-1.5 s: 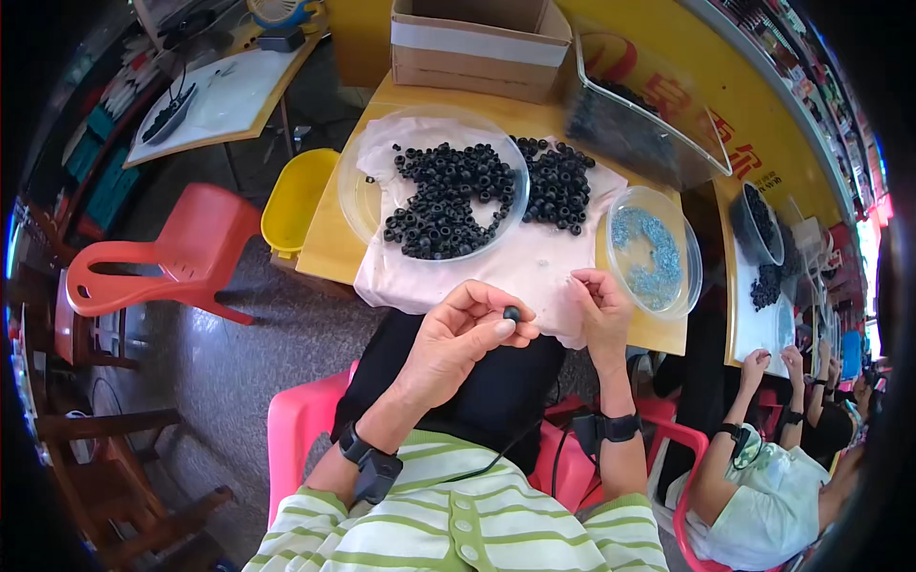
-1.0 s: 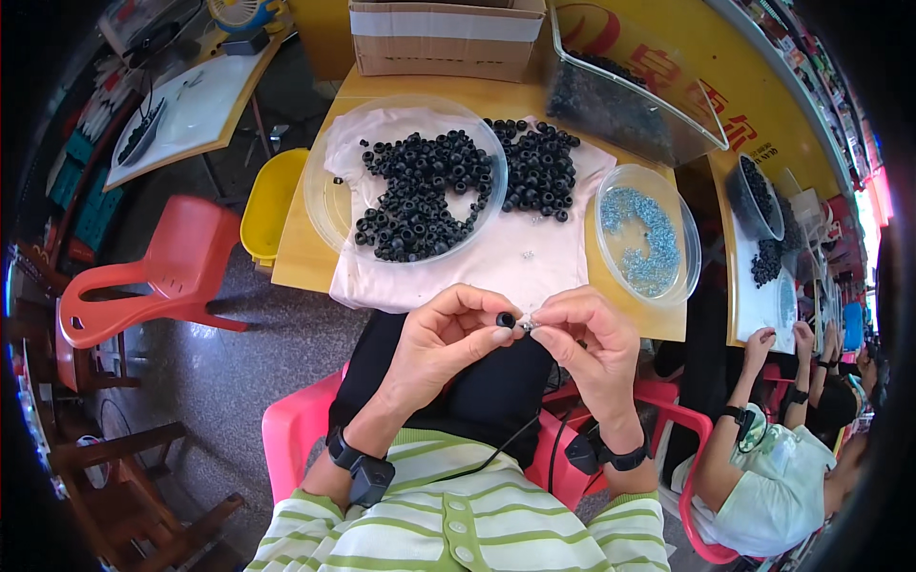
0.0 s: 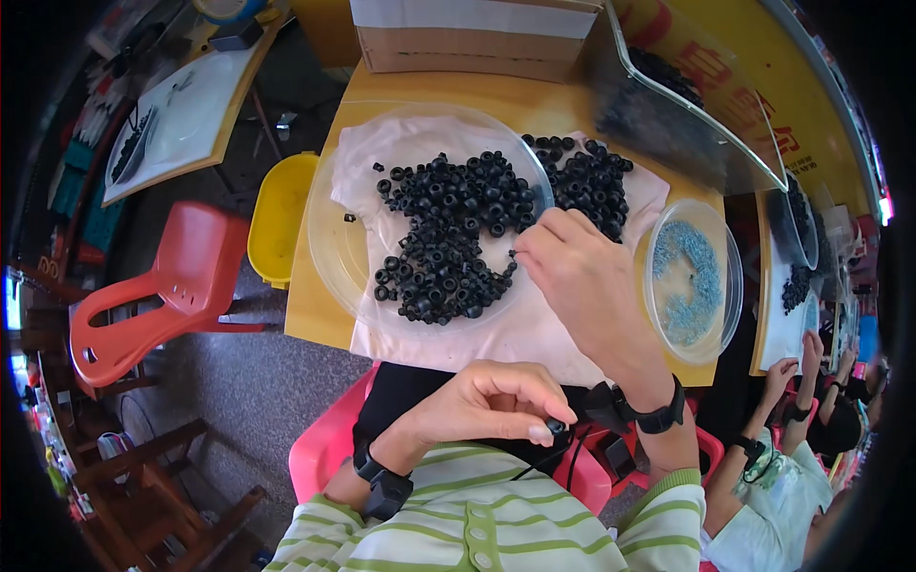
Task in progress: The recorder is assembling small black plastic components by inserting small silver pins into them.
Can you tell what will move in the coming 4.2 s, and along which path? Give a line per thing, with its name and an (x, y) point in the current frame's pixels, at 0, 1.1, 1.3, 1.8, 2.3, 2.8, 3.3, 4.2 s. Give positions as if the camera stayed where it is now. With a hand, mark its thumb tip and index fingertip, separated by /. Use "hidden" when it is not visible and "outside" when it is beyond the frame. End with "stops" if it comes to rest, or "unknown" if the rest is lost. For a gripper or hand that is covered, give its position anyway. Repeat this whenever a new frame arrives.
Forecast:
black round plastic housing: (555, 426) (573, 360) (573, 364) (575, 373) (585, 365) (590, 374) (755, 135) hidden
small black plastic plug: (512, 253) (602, 355) (599, 368) (595, 376) (591, 356) hidden hidden hidden
left hand: (540, 434)/(561, 417) (565, 371)/(571, 345) (565, 376)/(569, 351) (569, 385)/(571, 361) (568, 369)/(569, 361) (574, 379)/(580, 366) (407, 300)/(406, 278) (478, 347)/(482, 314)
right hand: (532, 259)/(538, 253) (611, 369)/(607, 344) (607, 376)/(609, 357) (601, 386)/(599, 365) (591, 381)/(606, 356) (592, 378)/(606, 365) (753, 140)/(756, 136) (582, 322)/(578, 313)

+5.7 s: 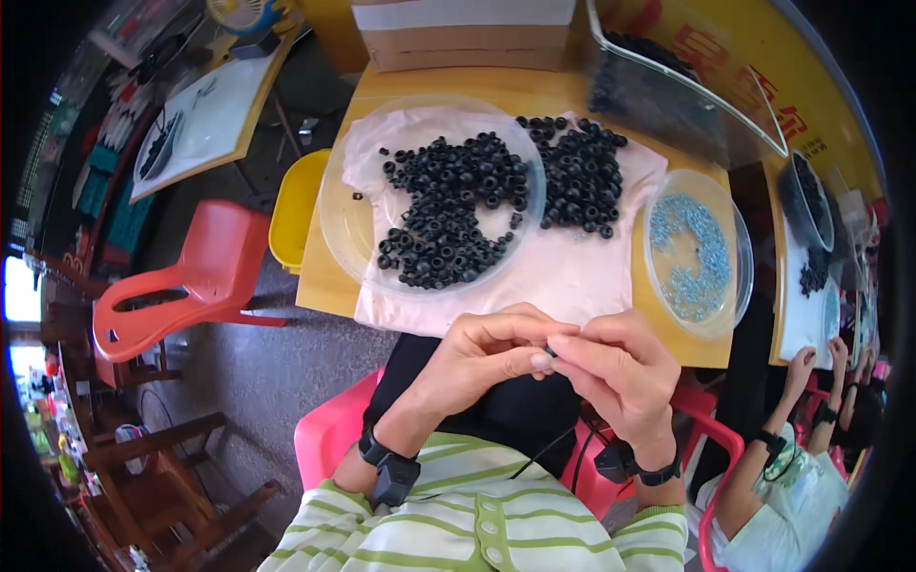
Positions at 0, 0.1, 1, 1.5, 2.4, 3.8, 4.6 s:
black round plastic housing: (551, 350) (550, 349) (546, 338) (535, 338) (540, 320) (567, 325) (727, 76)
small black plastic plug: hidden hidden hidden hidden (575, 279) (574, 319) hidden
left hand: (545, 358)/(567, 329) (532, 345)/(556, 320) (538, 345)/(557, 329) (527, 345)/(546, 327) (532, 325)/(546, 304) (555, 336)/(555, 323) (427, 241)/(425, 223)
right hand: (561, 365)/(560, 341) (546, 359)/(543, 334) (523, 228)/(515, 224) (585, 281)/(588, 276) (582, 290)/(586, 281) (581, 341)/(591, 315) (722, 79)/(733, 84)

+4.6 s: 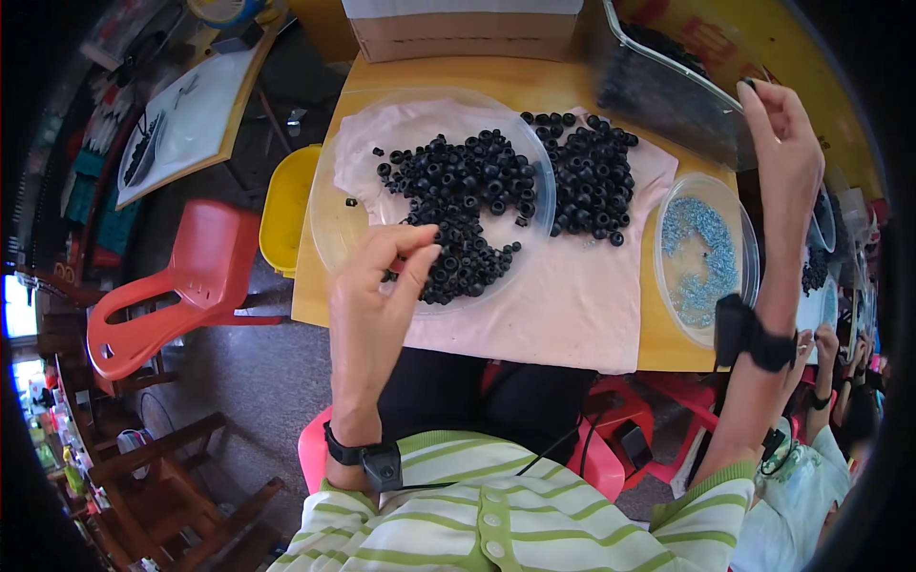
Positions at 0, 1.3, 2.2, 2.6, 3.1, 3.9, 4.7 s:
black round plastic housing: hidden (559, 335) (555, 322) (559, 320) (556, 317) (582, 346) (573, 334)
left hand: (430, 255)/(426, 234) (546, 341)/(557, 313) (547, 330)/(555, 309) (552, 326)/(556, 307) (551, 323)/(552, 307) (570, 352)/(577, 332) (561, 338)/(571, 322)
right hand: (745, 88)/(753, 92) (607, 320)/(612, 308) (586, 341)/(596, 336) (586, 336)/(598, 332) (600, 283)/(607, 280) (615, 362)/(617, 348) (607, 322)/(613, 307)

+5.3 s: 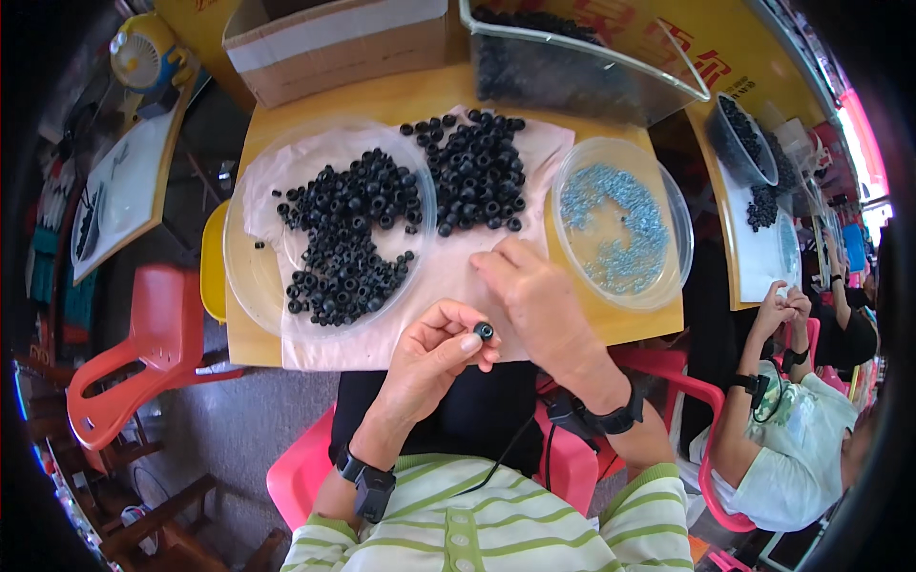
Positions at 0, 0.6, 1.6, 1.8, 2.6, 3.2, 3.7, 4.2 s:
black round plastic housing: (484, 332) (500, 327) (509, 351) (510, 349) (526, 363) (632, 31) hidden hidden
small black plastic plug: (498, 285) (525, 317) (516, 341) (522, 342) hidden hidden hidden hidden
left hand: (472, 334)/(477, 320) (488, 338)/(493, 315) (489, 355)/(498, 347) (491, 357)/(499, 344) (505, 369)/(506, 357) (357, 240)/(359, 227) (384, 238)/(381, 218) (398, 262)/(391, 243)
right hand: (494, 289)/(485, 269) (530, 326)/(528, 306) (518, 365)/(520, 331) (535, 350)/(528, 329) (528, 365)/(532, 348) (633, 38)/(643, 36) (623, 167)/(624, 167) (576, 230)/(574, 223)

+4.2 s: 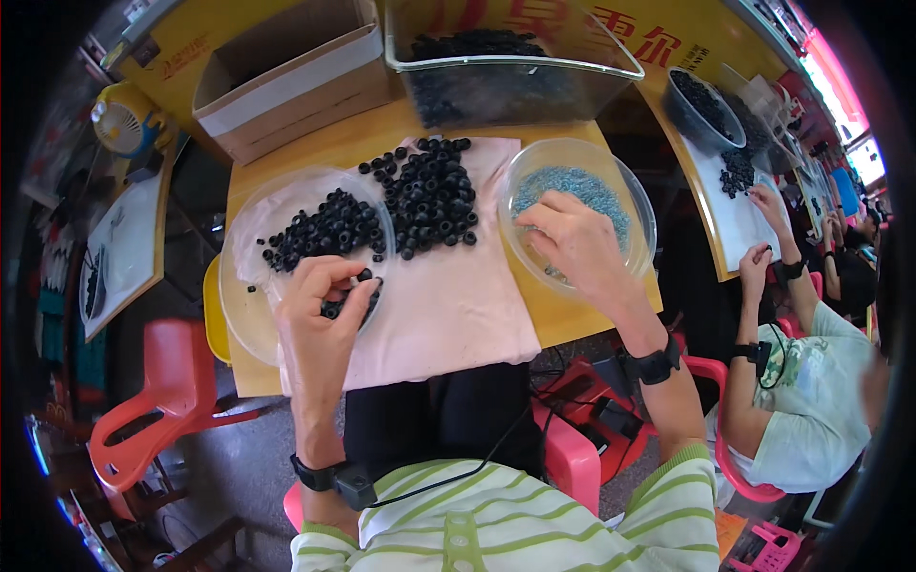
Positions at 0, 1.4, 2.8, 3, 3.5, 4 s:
black round plastic housing: (364, 276) (459, 328) (471, 354) (463, 354) (445, 345) (459, 356)
left hand: (370, 287)/(362, 271) (453, 334)/(457, 310) (471, 367)/(474, 338) (463, 369)/(469, 336) (437, 354)/(443, 341) (455, 367)/(465, 343)
right hand: (535, 233)/(532, 228) (496, 335)/(491, 317) (487, 358)/(481, 343) (480, 360)/(473, 345) (452, 349)/(436, 328) (384, 280)/(381, 277)

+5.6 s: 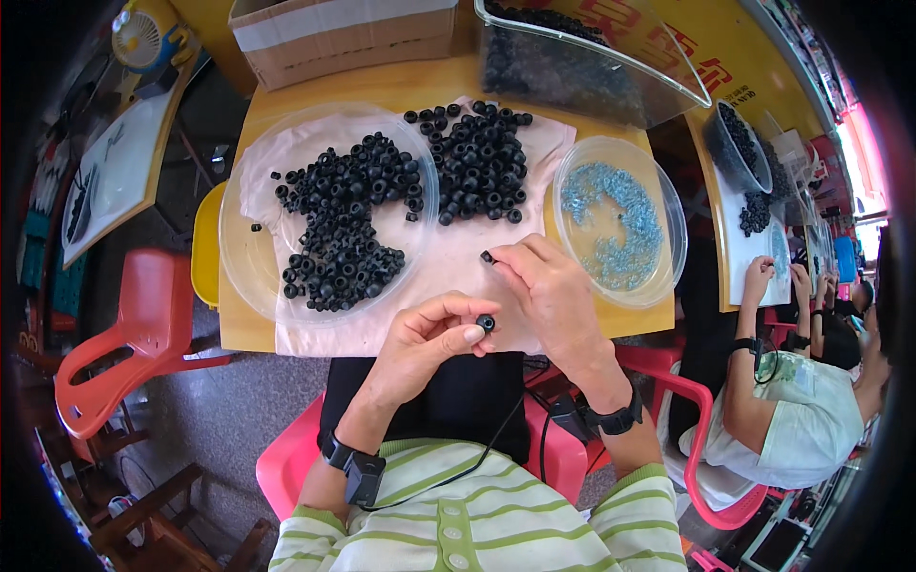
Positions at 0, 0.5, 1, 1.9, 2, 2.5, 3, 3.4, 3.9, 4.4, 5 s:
black round plastic housing: (485, 323) (482, 319) (507, 330) (519, 344) (512, 335) hidden hidden hidden hidden hidden hidden
black round plastic housing: hidden hidden hidden hidden hidden hidden hidden (296, 257) (477, 328) (490, 329) (497, 316)
small black plastic plug: hidden (515, 293) (520, 322) hidden hidden hidden hidden hidden hidden hidden hidden
left hand: (480, 333)/(493, 308) (474, 332)/(472, 314) (498, 342)/(499, 322) (504, 348)/(506, 333) (499, 344)/(501, 327) (283, 272)/(278, 254) (302, 274)/(300, 262) (293, 269)/(289, 260) (475, 344)/(472, 315) (482, 334)/(485, 316) (488, 329)/(486, 301)
right hand: (508, 272)/(504, 256) (523, 301)/(521, 283) (532, 330)/(524, 311) (524, 349)/(526, 332) (521, 344)/(520, 325) (649, 34)/(654, 32) (660, 75)/(665, 62) (689, 127)/(682, 117) (598, 215)/(601, 209) (609, 196)/(609, 190) (536, 314)/(535, 294)

